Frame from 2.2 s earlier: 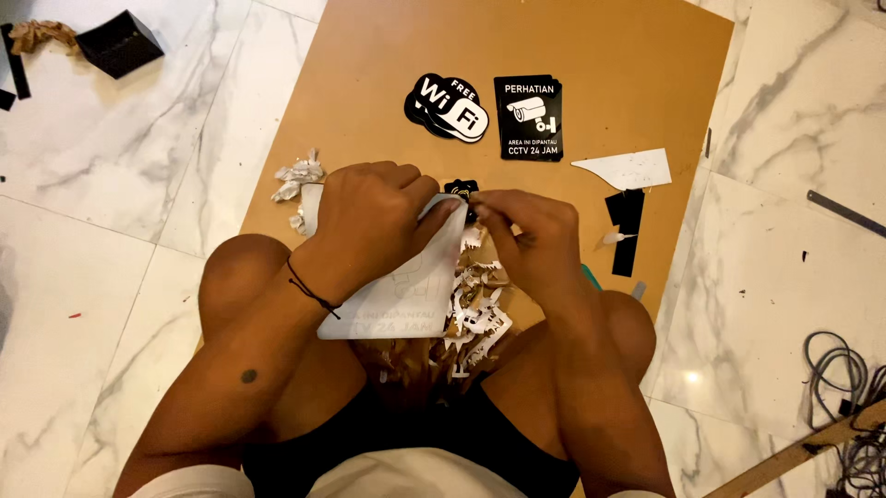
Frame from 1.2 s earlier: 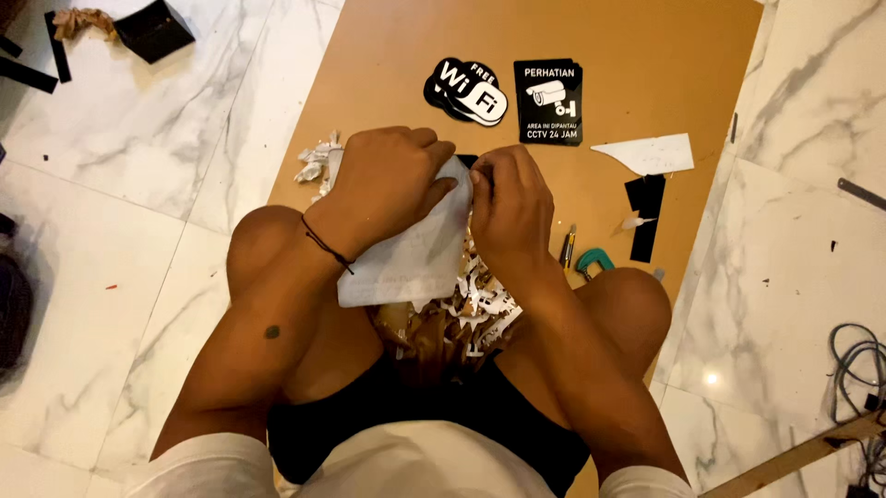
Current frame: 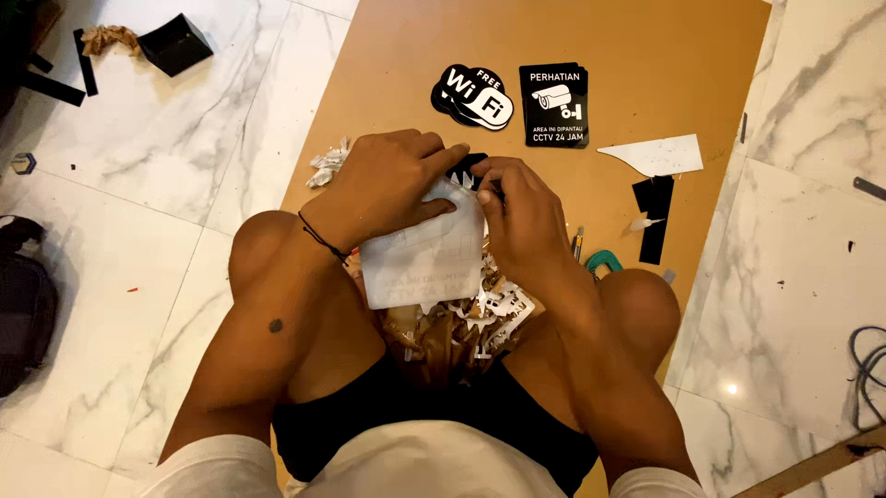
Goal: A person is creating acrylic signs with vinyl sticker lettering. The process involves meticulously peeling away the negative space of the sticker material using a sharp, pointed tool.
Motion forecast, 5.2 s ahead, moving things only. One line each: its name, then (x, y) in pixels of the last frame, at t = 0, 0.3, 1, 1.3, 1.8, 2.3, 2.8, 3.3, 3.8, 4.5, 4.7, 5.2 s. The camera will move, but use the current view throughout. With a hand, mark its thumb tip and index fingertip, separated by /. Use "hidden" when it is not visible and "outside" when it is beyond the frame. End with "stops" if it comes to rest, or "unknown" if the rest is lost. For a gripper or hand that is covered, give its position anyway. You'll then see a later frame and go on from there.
black CCTV acrylic sign with white peel-off sticker layer: (422, 235) (421, 234) (449, 193) (460, 191) (476, 169) (497, 148) (505, 140) (513, 136) (530, 130) (515, 159) (513, 168) (514, 177)
left hand: (447, 205)/(458, 158) (445, 204)/(456, 155) (444, 171)/(449, 130) (457, 174)/(465, 138) (450, 176)/(448, 151) (468, 170)/(462, 151) (488, 166)/(482, 149) (480, 168)/(473, 146) (490, 171)/(509, 152) (478, 190)/(498, 181) (470, 196)/(485, 180) (461, 208)/(474, 188)
right hand: (485, 186)/(487, 193) (486, 185)/(485, 191) (465, 178)/(488, 158) (498, 159)/(491, 168) (501, 163)/(494, 170) (500, 152)/(503, 151) (515, 138)/(509, 149) (497, 149)/(506, 160) (540, 141)/(536, 156) (487, 197)/(487, 201) (483, 209)/(482, 208) (491, 209)/(494, 223)

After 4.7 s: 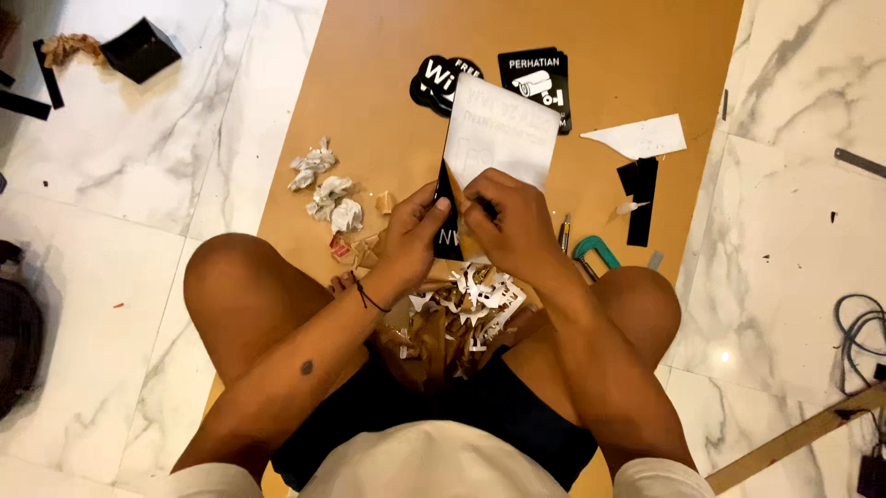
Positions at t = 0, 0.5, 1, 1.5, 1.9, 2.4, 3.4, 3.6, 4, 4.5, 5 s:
black CCTV acrylic sign with white peel-off sticker layer: (494, 166) (496, 175) (493, 184) (493, 189) (497, 191) (479, 187) (483, 217) stops
left hand: (452, 197)/(467, 180) (445, 209)/(457, 188) (440, 221)/(452, 200) (439, 223)/(450, 199) (441, 225)/(451, 201) (439, 233)/(448, 207) (438, 210)/(451, 227) stops
right hand: (467, 210)/(466, 208) (475, 209)/(478, 224) (484, 216)/(495, 232) (497, 220)/(513, 234) (508, 224)/(520, 236) (506, 196)/(512, 184) (456, 194)/(460, 208) (458, 193)/(461, 209) (458, 190)/(462, 205) (465, 189)/(466, 205) (468, 189)/(469, 203)

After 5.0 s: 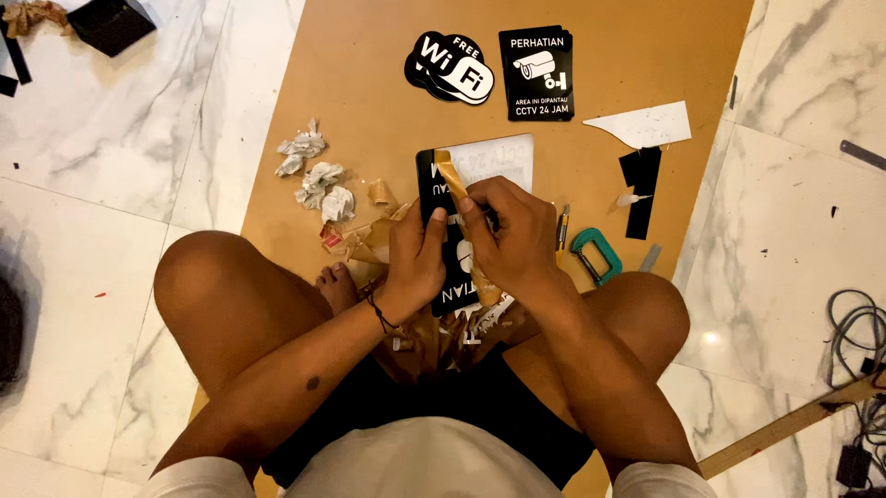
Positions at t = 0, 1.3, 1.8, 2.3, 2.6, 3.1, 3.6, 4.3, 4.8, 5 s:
right hand: (466, 193)/(467, 208) (474, 196)/(476, 210) (477, 194)/(475, 209) (476, 193)/(476, 209) (478, 192)/(478, 210) (479, 192)/(478, 210) (483, 189)/(484, 209) (486, 186)/(484, 207) (486, 189)/(488, 208) (489, 190)/(490, 212)

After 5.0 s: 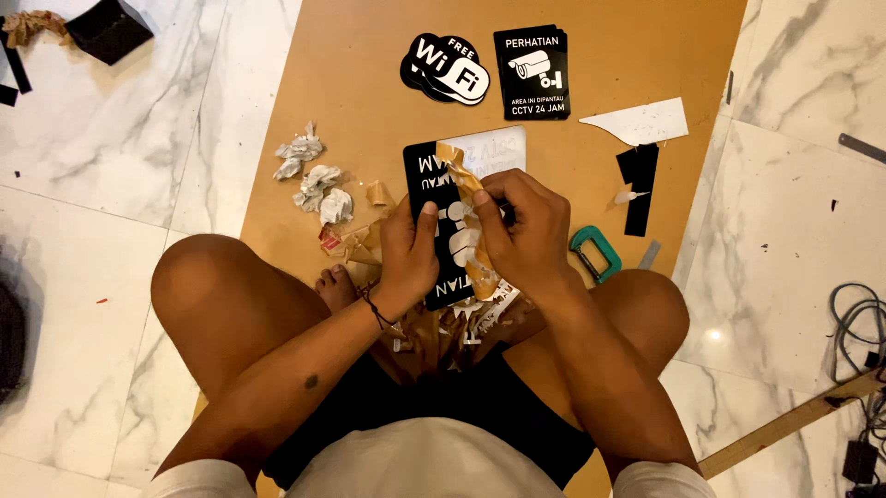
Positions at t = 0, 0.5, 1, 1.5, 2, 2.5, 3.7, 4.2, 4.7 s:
right hand: (481, 188)/(483, 210) (487, 185)/(486, 206) (494, 179)/(494, 201) (498, 176)/(497, 200) (502, 175)/(498, 198) (507, 175)/(502, 200) (521, 172)/(516, 197) stops

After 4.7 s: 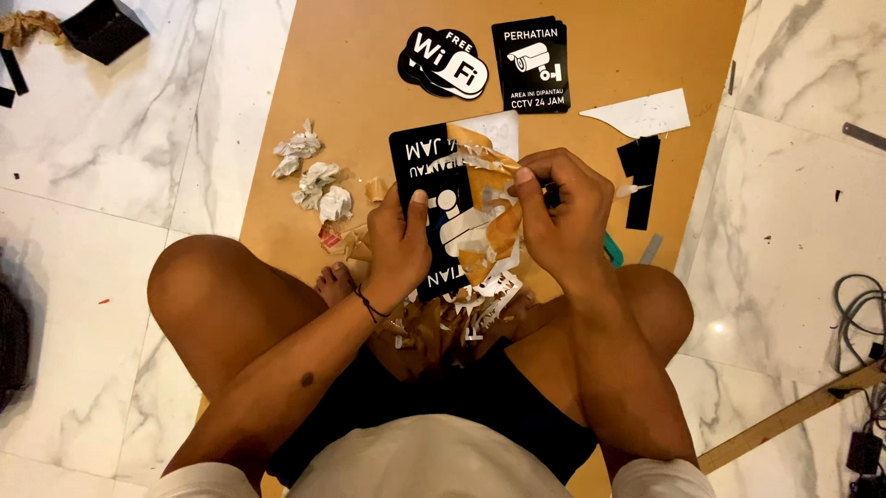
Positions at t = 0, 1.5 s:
right hand: (525, 165)/(520, 193) (486, 186)/(490, 191)

